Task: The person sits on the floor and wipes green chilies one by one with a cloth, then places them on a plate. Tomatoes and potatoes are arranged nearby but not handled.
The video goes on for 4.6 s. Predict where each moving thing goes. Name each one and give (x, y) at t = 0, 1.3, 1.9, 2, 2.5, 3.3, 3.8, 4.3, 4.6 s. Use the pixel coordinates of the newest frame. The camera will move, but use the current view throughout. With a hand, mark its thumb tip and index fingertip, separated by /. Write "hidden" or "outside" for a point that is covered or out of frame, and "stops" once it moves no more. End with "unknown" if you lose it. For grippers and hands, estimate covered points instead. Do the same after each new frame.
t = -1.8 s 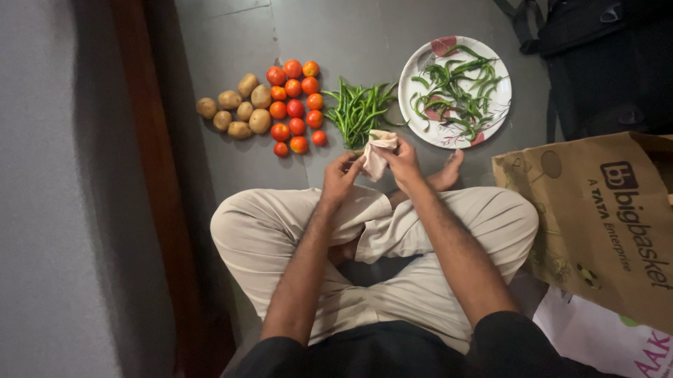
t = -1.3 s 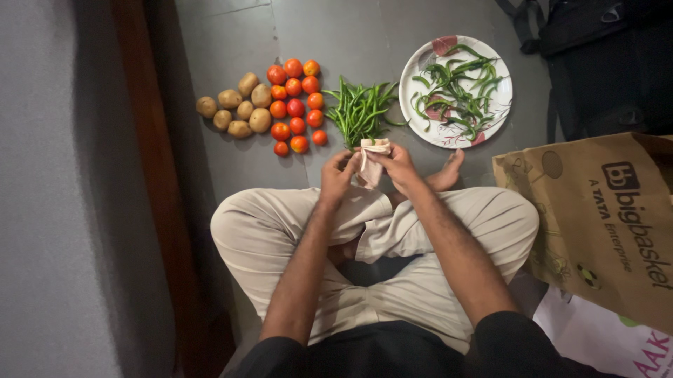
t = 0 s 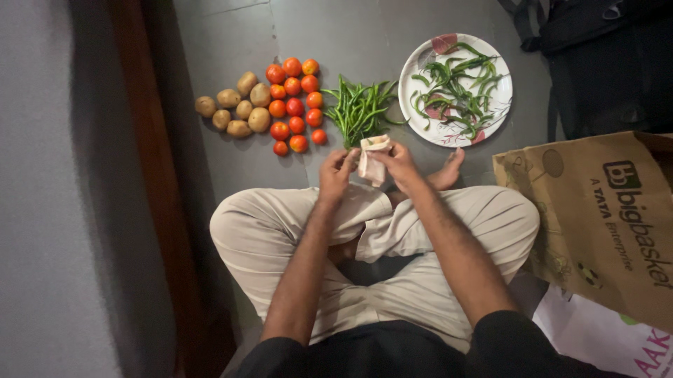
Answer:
pale pink cloth: (373, 158) (413, 140) (412, 139) (412, 139) (402, 140) (443, 126) (441, 118) (389, 148) (381, 157)
green chili: (360, 149) (358, 126) (356, 124) hidden hidden hidden hidden hidden hidden
left hand: (355, 155)/(357, 157) (353, 134)/(350, 128) (356, 132)/(346, 115) (355, 138)/(348, 125) (363, 150)/(359, 144) (361, 159)/(358, 153) (363, 160)/(359, 155) (372, 160)/(367, 142) (371, 166)/(369, 149)
right hand: (372, 153)/(373, 145) (421, 126)/(423, 122) (419, 126)/(423, 121) (418, 126)/(421, 121) (404, 132)/(408, 126) (440, 132)/(445, 117) (448, 125)/(446, 115) (391, 149)/(387, 138) (378, 157)/(376, 147)

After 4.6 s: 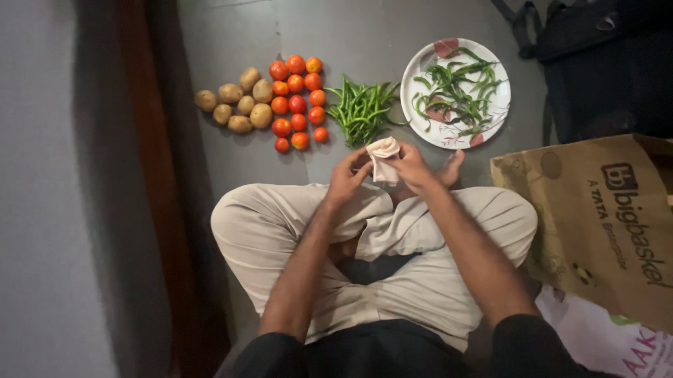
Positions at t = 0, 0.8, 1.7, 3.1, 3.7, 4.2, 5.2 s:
pale pink cloth: (383, 158) (374, 164) (374, 167) (370, 167) (372, 164) stops
left hand: (372, 166)/(370, 150) (360, 157)/(361, 151) (365, 162)/(362, 153) (343, 150)/(341, 143) (361, 158)/(363, 152) (360, 157)/(358, 155) (355, 154)/(353, 143)
right hand: (380, 157)/(377, 148) (368, 167)/(368, 152) (369, 170)/(372, 157) (363, 169)/(368, 158) (367, 169)/(368, 155) stops

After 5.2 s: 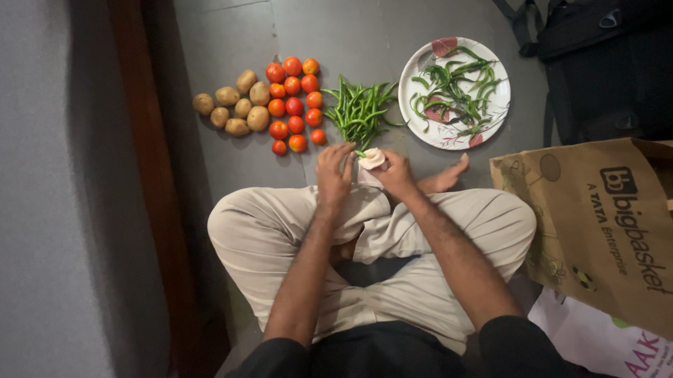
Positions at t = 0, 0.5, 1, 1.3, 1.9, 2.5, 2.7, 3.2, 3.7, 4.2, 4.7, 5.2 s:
pale pink cloth: (371, 162) (377, 159) (377, 155) (374, 157) (390, 145) (376, 151) (370, 157) (408, 137) (365, 160) (363, 162) (373, 150) (367, 159)
curved green chili: (360, 153) (359, 150) (358, 147) (357, 146) (355, 139) (355, 139) (351, 139) (333, 132) (340, 140) (348, 147) (360, 146) (364, 142)
left hand: (354, 154)/(352, 144) (363, 161)/(362, 154) (348, 152)/(347, 148) (343, 150)/(342, 146) (337, 148)/(336, 144) (340, 149)/(341, 143) (335, 148)/(339, 143) (320, 146)/(324, 142) (354, 163)/(354, 154) (333, 149)/(336, 145) (356, 161)/(352, 147) (360, 171)/(358, 158)
right hand: (366, 167)/(371, 153) (370, 161)/(374, 151) (373, 159)/(377, 143) (374, 158)/(378, 145) (389, 141)/(394, 132) (380, 145)/(375, 144) (373, 153)/(369, 149) (412, 134)/(415, 128) (368, 166)/(368, 149) (370, 168)/(369, 153) (377, 152)/(382, 138) (367, 157)/(367, 147)

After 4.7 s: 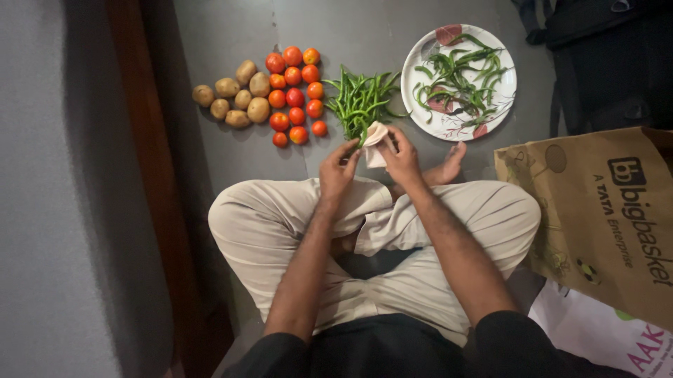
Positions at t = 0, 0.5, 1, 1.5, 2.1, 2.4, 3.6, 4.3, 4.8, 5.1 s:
pale pink cloth: (375, 142) (369, 151) (385, 137) (367, 151) (380, 145) (379, 145) (489, 97) (529, 94) (503, 98) (474, 91)
curved green chili: (363, 138) (366, 134) (374, 159) (370, 130) hidden hidden (360, 113) hidden hidden hidden
left hand: (358, 153)/(355, 139) (362, 163)/(360, 150) (373, 166)/(375, 157) (359, 157)/(360, 146) (368, 166)/(368, 155) (365, 165)/(367, 154) (360, 118)/(355, 117) (393, 127)/(366, 90) (385, 117)/(368, 88) (360, 124)/(350, 106)
right hand: (379, 144)/(385, 129) (370, 149)/(369, 139) (388, 135)/(393, 122) (371, 149)/(370, 139) (378, 146)/(384, 130) (375, 148)/(383, 130) (493, 85)/(498, 81) (554, 83)/(552, 80) (503, 89)/(508, 84) (468, 88)/(477, 83)

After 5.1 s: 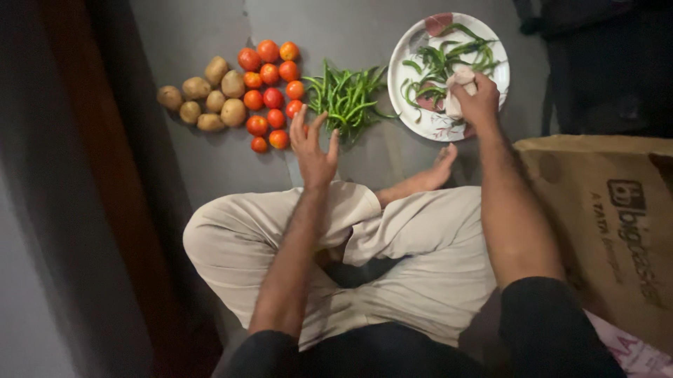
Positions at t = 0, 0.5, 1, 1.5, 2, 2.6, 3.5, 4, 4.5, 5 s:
pale pink cloth: (459, 90) (435, 88) (428, 78) (352, 171) (360, 159) (358, 165) (363, 160) (380, 151) (366, 157) (388, 147)
green chili: hidden hidden hidden hidden (352, 137) (370, 141) (368, 137) (364, 158) (351, 151) (365, 154)
left hand: (336, 133)/(324, 115) (335, 134)/(327, 117) (329, 136)/(325, 128) (335, 147)/(345, 144) (341, 152)/(341, 141) (351, 162)/(351, 156) (352, 164)/(350, 154) (356, 167)/(354, 160) (344, 157)/(343, 150) (354, 164)/(354, 159)
right hand: (452, 87)/(462, 81) (432, 82)/(433, 75) (424, 79)/(432, 60) (345, 172)/(344, 158) (371, 149)/(368, 144) (362, 154)/(358, 153) (360, 150)/(359, 149) (383, 139)/(380, 142) (365, 148)/(364, 145) (393, 137)/(385, 141)

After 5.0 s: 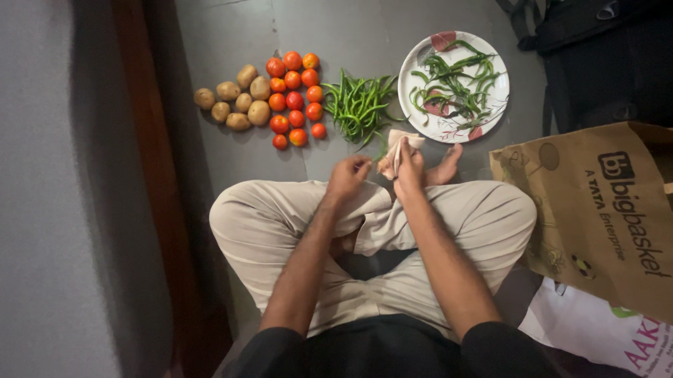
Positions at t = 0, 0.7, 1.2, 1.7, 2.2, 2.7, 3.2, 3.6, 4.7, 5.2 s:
pale pink cloth: (400, 150) (391, 155) (395, 150) (386, 156) (391, 152) (393, 155) (441, 113) (440, 122) (418, 128) (427, 125)
green chili: (379, 155) (372, 149) (366, 144) (368, 146) (370, 147) (378, 171) (366, 135) (364, 110) hidden hidden
left hand: (368, 164)/(368, 160) (375, 171)/(374, 167) (363, 157)/(360, 151) (372, 171)/(372, 166) (364, 160)/(362, 155) (375, 176)/(375, 170) (361, 146)/(358, 143) (363, 119)/(358, 117) (382, 168)/(380, 162) (382, 168)/(381, 161)
right hand: (405, 140)/(397, 145) (393, 143)/(389, 144) (401, 139)/(391, 146) (386, 146)/(382, 146) (396, 141)/(391, 143) (394, 142)/(390, 143) (446, 93)/(440, 95) (442, 106)/(439, 104) (414, 117)/(415, 114) (435, 105)/(425, 107)

